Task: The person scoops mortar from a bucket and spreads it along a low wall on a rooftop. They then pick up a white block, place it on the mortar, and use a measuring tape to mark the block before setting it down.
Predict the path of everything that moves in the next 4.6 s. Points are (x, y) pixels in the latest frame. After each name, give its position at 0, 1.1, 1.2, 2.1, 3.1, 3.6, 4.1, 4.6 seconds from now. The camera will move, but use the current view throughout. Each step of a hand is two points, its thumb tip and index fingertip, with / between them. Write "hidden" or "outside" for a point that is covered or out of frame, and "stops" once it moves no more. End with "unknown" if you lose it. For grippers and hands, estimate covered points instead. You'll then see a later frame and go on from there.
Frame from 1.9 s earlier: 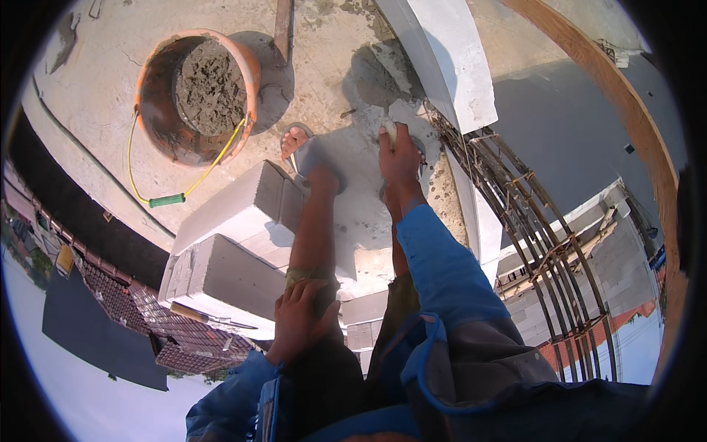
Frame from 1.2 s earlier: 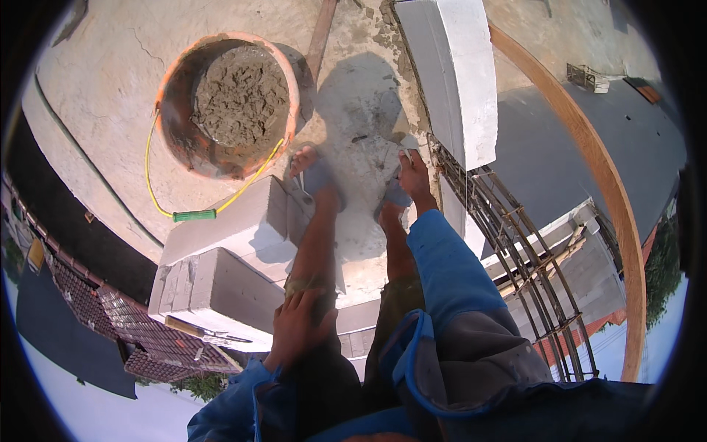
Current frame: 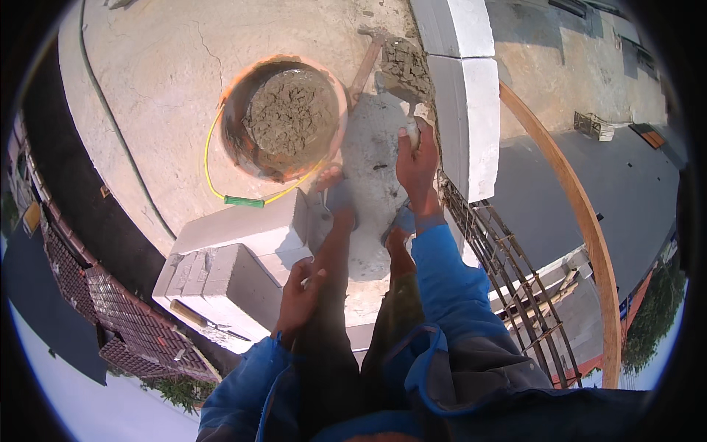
steel trowel with wooden handle: (407, 88) (298, 120) (298, 99) hidden (416, 244) (425, 272) hidden hidden
worn orange mortar bucket with yellow handle: (283, 119) (288, 113) (288, 108) (281, 125) (392, 231) (398, 255) (429, 314) (419, 341)
left hand: (321, 275)/(308, 260) (255, 160)/(268, 154) (257, 161)/(268, 155) (246, 159)/(266, 185) (399, 256)/(395, 248) (249, 298)/(245, 291) (268, 377)/(264, 366) (250, 371)/(238, 357)
right hand: (399, 131)/(407, 120) (313, 119)/(316, 102) (305, 93)/(306, 77) (331, 123)/(335, 116) (399, 251)/(385, 244) (405, 281)/(403, 285) (441, 322)/(438, 324) (422, 352)/(421, 345)

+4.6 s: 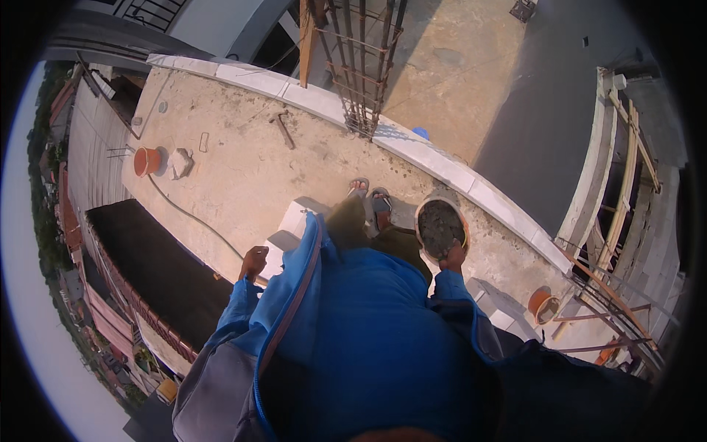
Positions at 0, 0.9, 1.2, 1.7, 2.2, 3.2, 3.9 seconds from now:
steel trowel with wooden handle: hidden hidden hidden (472, 305) hidden hidden (526, 305)
worn orange mortar bucket with yellow handle: (442, 229) (412, 293) (417, 303) (483, 300) (537, 293) stops
bright orange bucket with yellow handle: (542, 305) (542, 305) (542, 305) (542, 305) (542, 305) (542, 305) (542, 321)
left hand: (266, 247)/(266, 250) (340, 155)/(333, 154) (424, 167)/(417, 164) (499, 178)/(493, 171) (540, 219)/(533, 212) (578, 262)/(572, 254) (586, 263)/(581, 256)
right hand: (455, 237)/(455, 235) (404, 312)/(403, 315) (412, 321)/(407, 317) (479, 322)/(480, 319) (536, 318)/(538, 317) (540, 310)/(536, 310) (549, 330)/(542, 330)

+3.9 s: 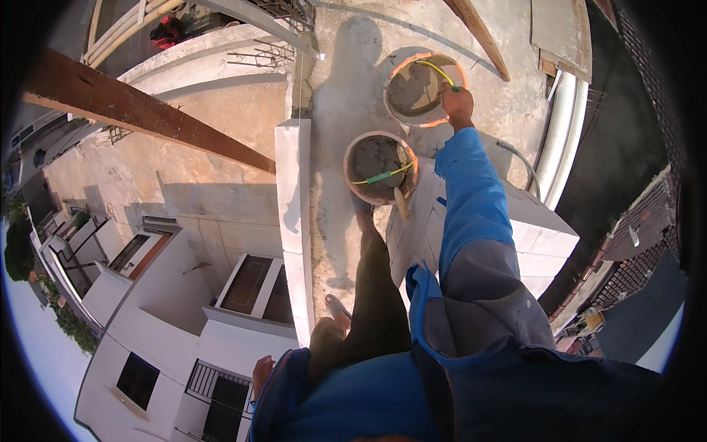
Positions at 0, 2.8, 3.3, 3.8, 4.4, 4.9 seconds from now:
bright orange bucket with yellow handle: (425, 88) (463, 105) stops
right hand: (437, 84)/(442, 95) (421, 300)/(429, 293) (406, 296)/(415, 290) (396, 294)/(404, 280) (402, 255)/(408, 239) (389, 215)/(391, 207)

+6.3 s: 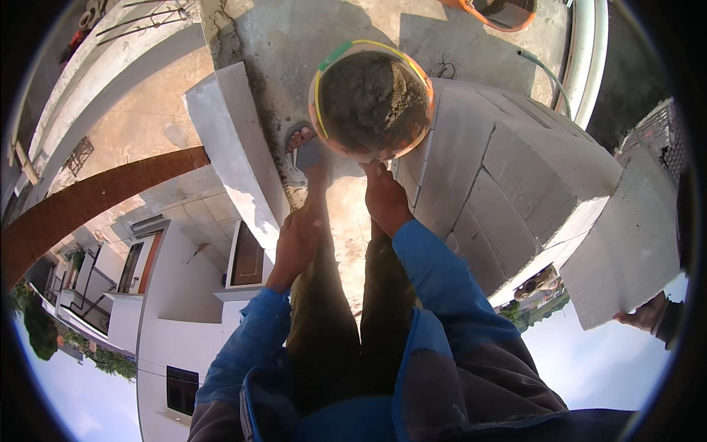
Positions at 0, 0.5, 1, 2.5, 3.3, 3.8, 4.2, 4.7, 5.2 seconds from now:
steel trowel with wooden handle: (378, 146) (380, 126) (377, 104) (388, 121) (364, 124) (343, 109) (354, 125) (358, 111) (342, 108)
left hand: (319, 224)/(304, 205) (345, 280)/(332, 259) (346, 280)/(335, 262) (352, 280)/(341, 262) (353, 281)/(341, 263) (356, 278)/(344, 261) stops
right hand: (374, 181)/(379, 164) (393, 155)/(399, 140) (377, 142)/(380, 123) (400, 123)/(412, 114) (363, 144)/(369, 143) (338, 132)/(345, 127) (358, 160)/(364, 149) (358, 138)/(362, 139) (340, 132)/(346, 131)

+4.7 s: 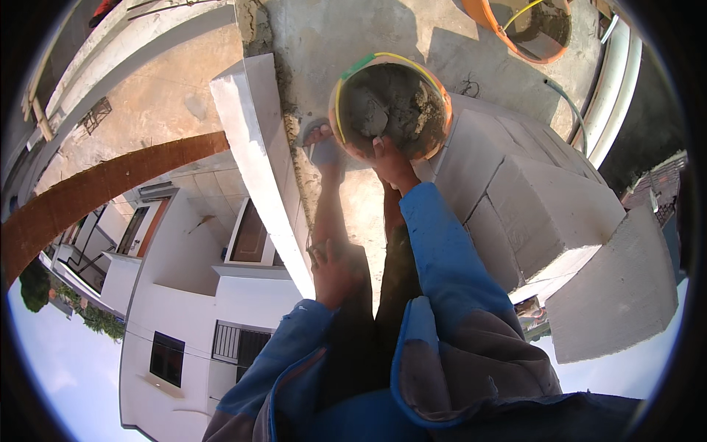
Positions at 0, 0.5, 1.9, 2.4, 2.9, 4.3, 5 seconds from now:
steel trowel with wooden handle: (372, 119) (357, 116) (263, 35) (269, 44) hidden (404, 151) (357, 126)
left hand: (355, 271)/(348, 254) (356, 273)/(345, 256) (324, 267)/(314, 247) (322, 257)/(310, 239) (320, 254)/(308, 235) (325, 265)/(318, 244) (310, 277)/(303, 252)
right hand: (370, 146)/(373, 147) (352, 138)/(359, 138) (280, 45)/(291, 45) (285, 40)/(291, 38) outside (397, 186)/(405, 182) (363, 153)/(359, 154)

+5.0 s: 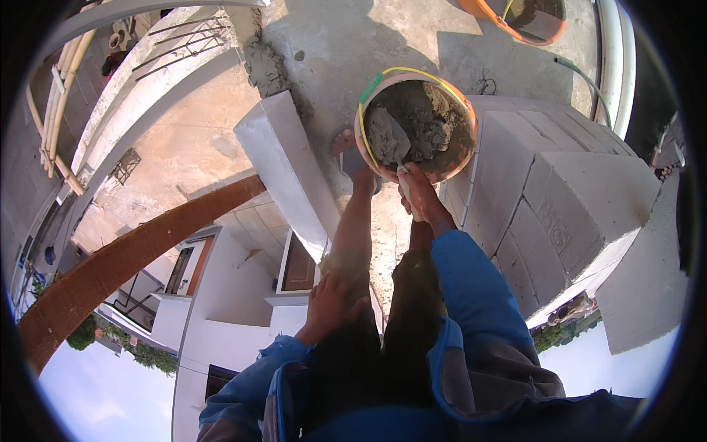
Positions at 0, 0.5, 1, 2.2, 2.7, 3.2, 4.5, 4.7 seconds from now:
steel trowel with wooden handle: (392, 144) (292, 68) (277, 49) (274, 65) (285, 64) (437, 139) (295, 80) (212, 93)
left hand: (363, 300)/(354, 277) (374, 288)/(363, 270) (370, 286)/(360, 267) (374, 286)/(363, 267) (379, 286)/(369, 269) (397, 286)/(385, 270) (390, 282)/(379, 262) (383, 280)/(373, 261)
right hand: (403, 170)/(398, 172) (301, 108)/(309, 99) (286, 59)/(290, 66) (296, 70)/(306, 65) (298, 62)/(311, 74) (453, 174)/(462, 161) (319, 119)/(328, 107) (238, 127)/(245, 119)

